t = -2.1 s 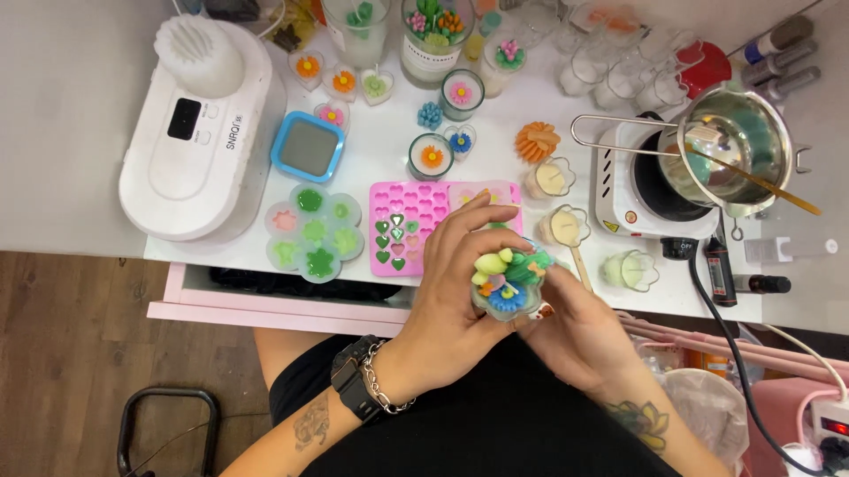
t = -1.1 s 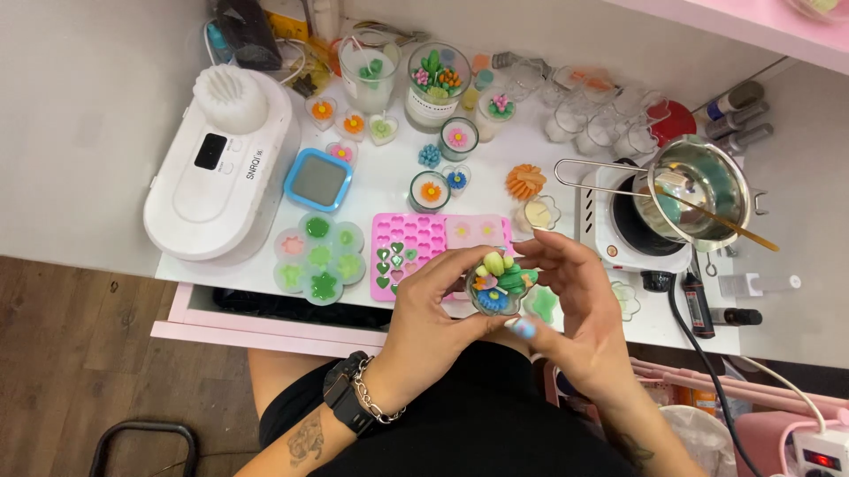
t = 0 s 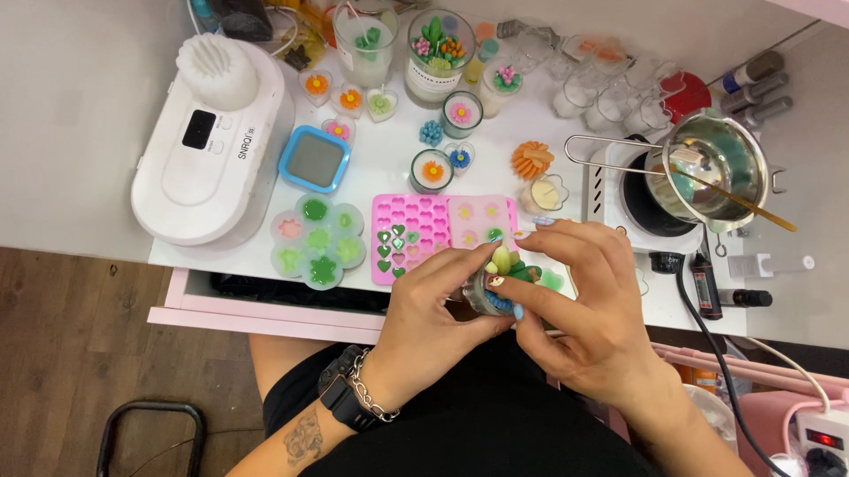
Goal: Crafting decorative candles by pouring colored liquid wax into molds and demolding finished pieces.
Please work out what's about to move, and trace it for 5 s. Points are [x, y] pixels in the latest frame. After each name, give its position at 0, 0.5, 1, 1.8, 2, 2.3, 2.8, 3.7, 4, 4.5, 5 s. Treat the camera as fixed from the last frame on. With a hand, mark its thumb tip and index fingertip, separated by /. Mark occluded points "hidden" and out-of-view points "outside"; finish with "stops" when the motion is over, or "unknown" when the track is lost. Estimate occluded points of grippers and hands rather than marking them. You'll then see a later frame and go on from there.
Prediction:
small glass candle with wax succulents and blue flower: [497, 284] [499, 287] [502, 289] [500, 288] [501, 287] [501, 286] [500, 286] [526, 279] [624, 99] [545, 97] [537, 101]
left hand: [506, 319]/[500, 242] [511, 324]/[500, 242] [510, 325]/[501, 243] [512, 325]/[507, 245] [510, 325]/[507, 245] [512, 325]/[505, 243] [513, 325]/[506, 243] [521, 326]/[484, 246] [468, 307]/[449, 257] [386, 330]/[371, 294] [379, 330]/[367, 297]
right hand: [522, 310]/[504, 281] [544, 316]/[518, 292] [539, 310]/[509, 283] [509, 297]/[517, 281] [508, 294]/[518, 281] [512, 298]/[519, 276] [512, 300]/[517, 278] [518, 316]/[523, 243] [601, 144]/[620, 66] [545, 134]/[546, 86] [535, 136]/[545, 87]

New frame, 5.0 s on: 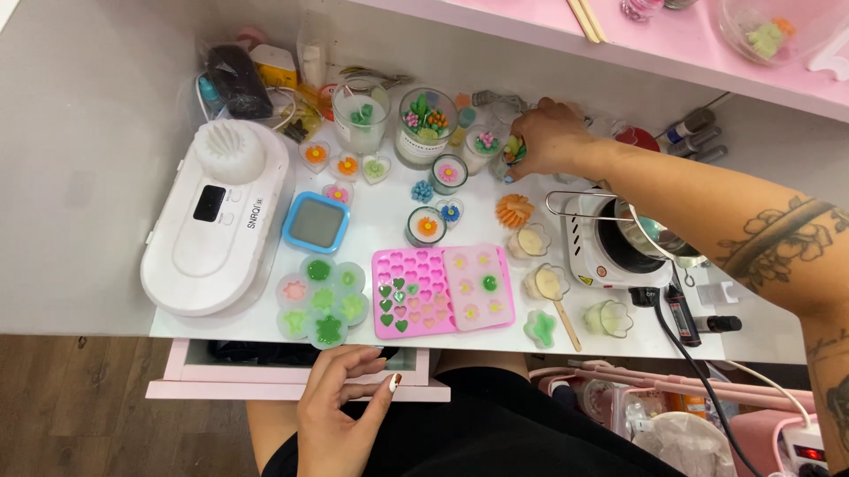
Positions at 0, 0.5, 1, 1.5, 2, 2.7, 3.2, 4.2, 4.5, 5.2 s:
steel melting pot with wire handle: [659, 228] [659, 228] [659, 228] [659, 228] [659, 228] [659, 228] [682, 224] [663, 222] stops
long gold stirring spoon: [692, 231] [692, 231] [692, 231] [692, 231] [692, 231] [716, 233] [762, 252] [734, 249] [728, 245] [717, 244]
left hand: [390, 382]/[376, 350] [387, 382]/[373, 352] [383, 381]/[371, 349] [387, 362]/[380, 339] [373, 357]/[376, 348] [623, 267]/[643, 209] [630, 241]/[611, 221] [611, 250]/[595, 264] stops
right hand: [514, 185]/[517, 142] [520, 150]/[513, 137] [520, 143]/[515, 136] [540, 154]/[530, 132] outside [752, 242]/[754, 238] [784, 264]/[780, 250] [765, 266]/[758, 248] [757, 266]/[751, 247] [739, 261]/[736, 246]

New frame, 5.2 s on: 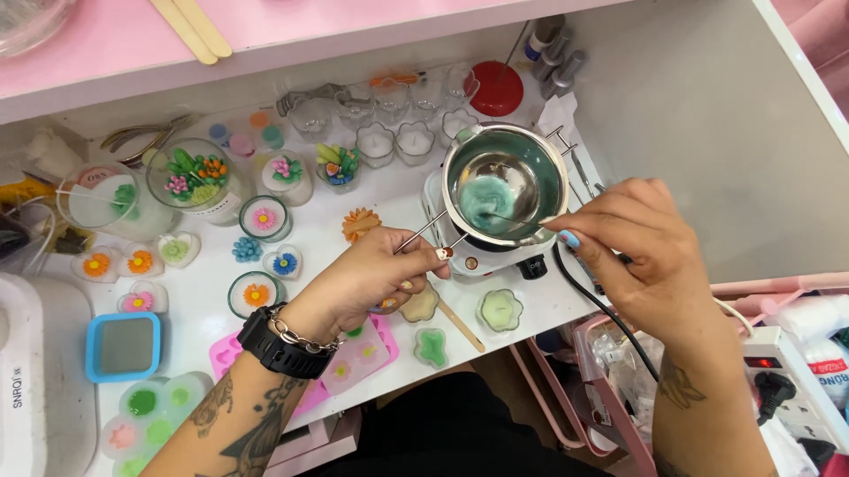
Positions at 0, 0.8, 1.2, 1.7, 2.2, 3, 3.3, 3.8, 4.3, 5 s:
steel melting pot with wire handle: [504, 186] [502, 183] [502, 182] [508, 174] [523, 160] [444, 194] [335, 245] [285, 282] [293, 292] [309, 302]
long gold stirring spoon: [533, 223] [536, 210] [539, 217] [523, 214] [514, 215] [469, 267] [355, 335] [299, 375] [301, 377] [313, 378]
left hand: [444, 255]/[441, 276] [442, 255]/[441, 277] [441, 256]/[442, 276] [438, 254]/[440, 275] [445, 241]/[438, 265] [363, 315]/[362, 337] [262, 406]/[273, 424] [227, 453]/[235, 464] [227, 469]/outside [236, 469]/[232, 475]
right hand: [566, 233]/[555, 219] [566, 225]/[554, 210] [573, 225]/[563, 213] [562, 218]/[552, 210] [561, 213]/[554, 207] [532, 262]/[528, 254] [431, 321]/[410, 304] [379, 344]/[363, 336] [382, 358]/[359, 347] [388, 357]/[361, 349]

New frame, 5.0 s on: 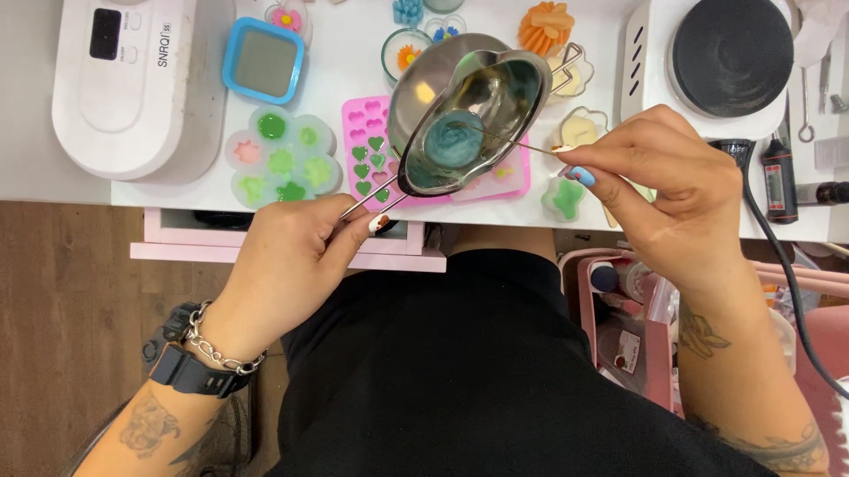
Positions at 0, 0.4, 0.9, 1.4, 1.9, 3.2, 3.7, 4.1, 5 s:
steel melting pot with wire handle: [468, 115] [470, 118] [472, 123] [470, 120] [465, 106] [463, 85] [476, 90] [467, 70] [459, 69]
long gold stirring spoon: [528, 146] [530, 149] [530, 150] [531, 150] [530, 141] [555, 122] [560, 125] [545, 138] [522, 142]
left hand: [375, 221]/[362, 227] [373, 226]/[363, 225] [374, 225]/[364, 224] [371, 221]/[355, 227] [364, 212]/[338, 227] [351, 206]/[349, 217] [367, 208]/[363, 221] [365, 189]/[363, 204] [362, 191]/[354, 205]
right hand: [582, 175]/[569, 149] [582, 176]/[571, 150] [577, 174]/[568, 151] [576, 173]/[566, 150] [580, 164]/[571, 144] [610, 146]/[612, 134] [622, 157]/[623, 138] [605, 164]/[604, 142] [573, 158]/[566, 140]

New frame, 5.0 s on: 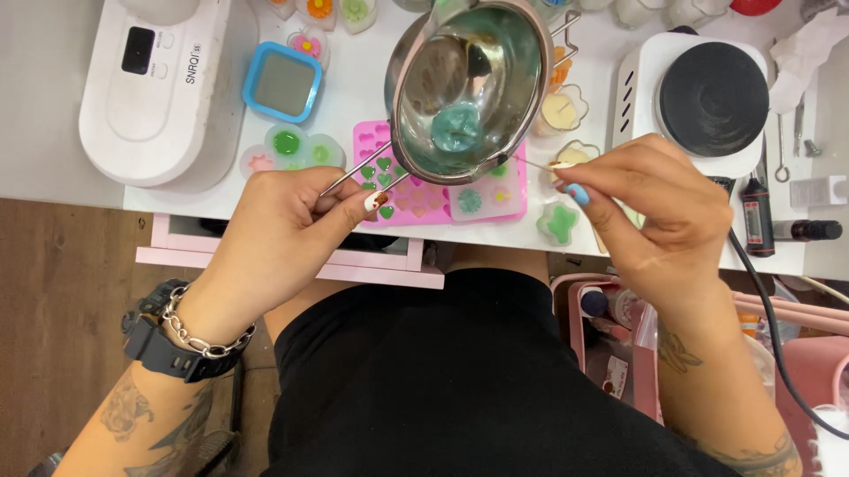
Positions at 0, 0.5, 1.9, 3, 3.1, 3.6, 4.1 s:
steel melting pot with wire handle: [468, 90] [463, 89] [372, 79] [381, 94] stops
long gold stirring spoon: [527, 162] [521, 165] [448, 122] [452, 126] stops
left hand: [370, 202]/[361, 215] [370, 201]/[357, 218] [308, 195]/[293, 211] [318, 203]/[299, 217] stops
right hand: [575, 179]/[569, 162] [562, 193]/[555, 170] [498, 154]/[488, 127] stops

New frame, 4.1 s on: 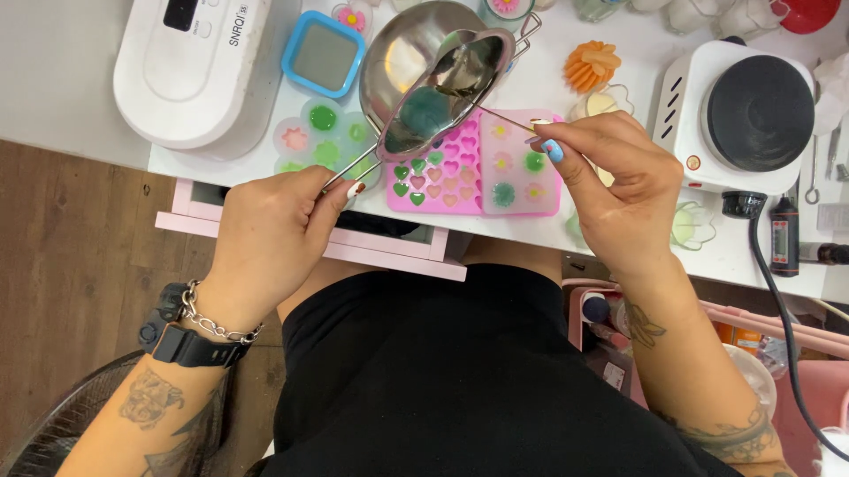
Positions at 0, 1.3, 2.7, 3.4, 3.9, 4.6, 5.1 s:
steel melting pot with wire handle: [435, 77] [420, 61] [415, 67] [410, 64] [398, 66] [407, 75] [407, 77]
long gold stirring spoon: [504, 118] [488, 101] [478, 105] [476, 102] [469, 102] stops
left hand: [352, 186]/[333, 200] [335, 171]/[321, 180] [332, 175]/[315, 189] [323, 168]/[300, 188] [312, 173]/[293, 189] [324, 184]/[302, 199] [322, 185]/[303, 193]
right hand: [548, 149]/[542, 127] [536, 135]/[533, 118] [523, 133]/[515, 120] [523, 130]/[514, 116] [516, 131]/[507, 117] stops

